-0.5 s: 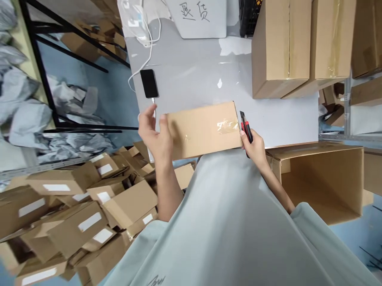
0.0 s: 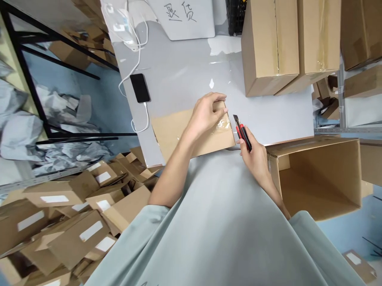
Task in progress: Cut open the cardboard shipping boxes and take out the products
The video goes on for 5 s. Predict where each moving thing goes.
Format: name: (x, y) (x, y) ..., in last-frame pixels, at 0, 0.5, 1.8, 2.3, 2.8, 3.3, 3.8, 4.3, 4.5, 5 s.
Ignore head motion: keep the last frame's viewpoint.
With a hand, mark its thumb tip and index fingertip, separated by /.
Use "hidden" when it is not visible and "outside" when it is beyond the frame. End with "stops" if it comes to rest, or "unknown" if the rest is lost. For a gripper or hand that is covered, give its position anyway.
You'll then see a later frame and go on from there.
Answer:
long cardboard shipping box: (186, 133) (185, 133) (187, 132) (211, 135) (231, 127) (217, 127) (217, 129) (225, 129) (224, 129) (204, 130)
red and black utility knife: (242, 133) (236, 132) (241, 128) (256, 118) (270, 113) (205, 136) (201, 134) (283, 117) (303, 113) (252, 127)
left hand: (225, 110)/(227, 99) (228, 109)/(228, 98) (157, 135)/(146, 135) unknown
right hand: (242, 140)/(242, 126) (239, 141)/(238, 125) (232, 124)/(239, 130) (244, 120)/(254, 127) (263, 119)/(269, 117) (209, 138)/(207, 131) (209, 136)/(205, 131) (285, 115)/(286, 117) (300, 117)/(300, 116) (247, 124)/(246, 128)

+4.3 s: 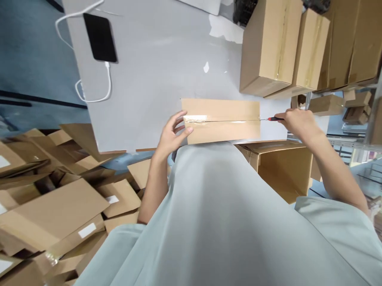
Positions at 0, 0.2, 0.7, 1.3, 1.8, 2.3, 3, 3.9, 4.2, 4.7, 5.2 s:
long cardboard shipping box: (222, 121) (220, 121) (196, 118) (232, 115) (222, 118) (216, 117) (218, 118) (219, 116) (219, 114) (218, 114) (222, 112)
red and black utility knife: (275, 119) (289, 119) (246, 124) (270, 114) (260, 115) (176, 131) (180, 149) (278, 127) (270, 119) (275, 112) (272, 131)
left hand: (193, 129)/(186, 112) (190, 129)/(182, 111) (149, 129)/(141, 121) unknown
right hand: (277, 118)/(276, 120) (286, 122)/(285, 122) (241, 120)/(237, 124) (267, 115)/(263, 114) (256, 122)/(260, 110) (197, 143)/(198, 128) (203, 169)/(195, 148) (270, 136)/(269, 123) (263, 127)/(260, 116) (266, 129)/(258, 114) (266, 149)/(259, 135)

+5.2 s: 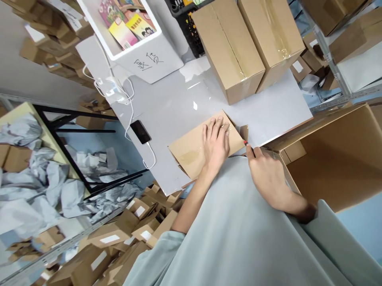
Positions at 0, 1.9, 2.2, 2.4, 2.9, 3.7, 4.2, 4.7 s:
long cardboard shipping box: (200, 145) (190, 161) (183, 171) (189, 171) (187, 169) (183, 163) stops
red and black utility knife: (246, 144) (259, 139) stops
green and pink product box: hidden hidden hidden hidden (221, 144) (221, 144) (230, 138) (227, 135)
left hand: (226, 133)/(231, 124) (165, 153)/(170, 148) (205, 165)/(196, 153) (203, 165)/(203, 155) (204, 177)/(212, 176) (203, 164)/(204, 160) (227, 145)/(224, 137) (222, 148)/(225, 133)
right hand: (258, 159)/(248, 145) (232, 136)/(236, 126) (236, 135)/(238, 131) (226, 135)/(224, 129) (205, 119)/(206, 119) (214, 133)/(211, 132) (235, 144)/(225, 137) (235, 140)/(228, 135)

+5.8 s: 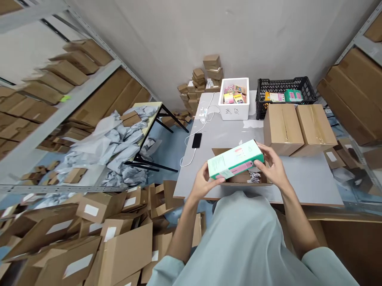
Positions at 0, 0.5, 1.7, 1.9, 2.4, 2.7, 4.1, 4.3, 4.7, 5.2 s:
green and pink product box: (235, 160) (248, 163) (248, 154) (253, 161) (243, 154) (248, 157) (243, 147) (249, 152) (247, 154) (245, 155)
left hand: (225, 178)/(219, 163) (232, 188)/(229, 165) (249, 177)/(232, 156) (245, 181)/(241, 164) (243, 176)/(229, 162) (242, 182)/(234, 164) (245, 170)/(233, 159) (247, 175)/(237, 162) (247, 177)/(240, 163) (242, 178)/(236, 161)
right hand: (253, 162)/(255, 146) (262, 151)/(262, 139) (249, 152)/(265, 130) (256, 153)/(262, 132) (240, 161)/(266, 132) (250, 157)/(266, 130) (243, 161)/(266, 131) (243, 160)/(265, 132) (246, 163)/(258, 133) (247, 165)/(261, 134)

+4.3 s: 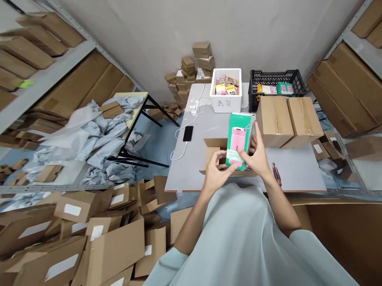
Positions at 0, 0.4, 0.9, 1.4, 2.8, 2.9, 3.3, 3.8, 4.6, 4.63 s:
green and pink product box: (240, 141) (237, 142) (236, 143) (239, 139) (234, 142) (232, 142) (224, 152) (246, 136) (251, 145) (250, 143)
left hand: (238, 164)/(228, 152) (238, 165)/(232, 153) (233, 167)/(227, 151) (241, 165)/(220, 144) (231, 164)/(222, 149) (228, 162)/(218, 147) (213, 149)/(208, 137) (228, 161)/(226, 139) (238, 159)/(236, 144) (240, 157)/(237, 144)
right hand: (234, 149)/(256, 121) (237, 151)/(249, 122) (238, 153)/(252, 124) (232, 150)/(256, 123) (241, 144)/(247, 120) (242, 147)/(241, 131) (237, 174)/(232, 170) (263, 119)/(261, 121) (270, 139)/(273, 135) (268, 140)/(272, 134)

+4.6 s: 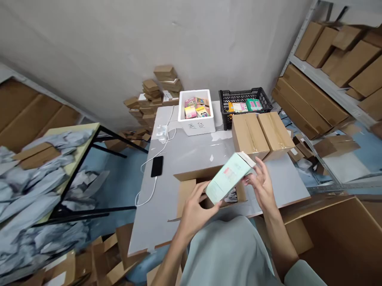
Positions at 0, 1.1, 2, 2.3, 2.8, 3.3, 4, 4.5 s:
long cardboard shipping box: (203, 189) (203, 189) (199, 219) outside outside outside outside outside
green and pink product box: (229, 178) (249, 97) stops
left hand: (219, 200)/(215, 181) (195, 156)/(191, 154) outside/(152, 258) outside unknown
right hand: (246, 175)/(250, 163) (262, 148)/(262, 150) (233, 207)/(233, 203) (191, 276)/(198, 256) outside outside outside outside

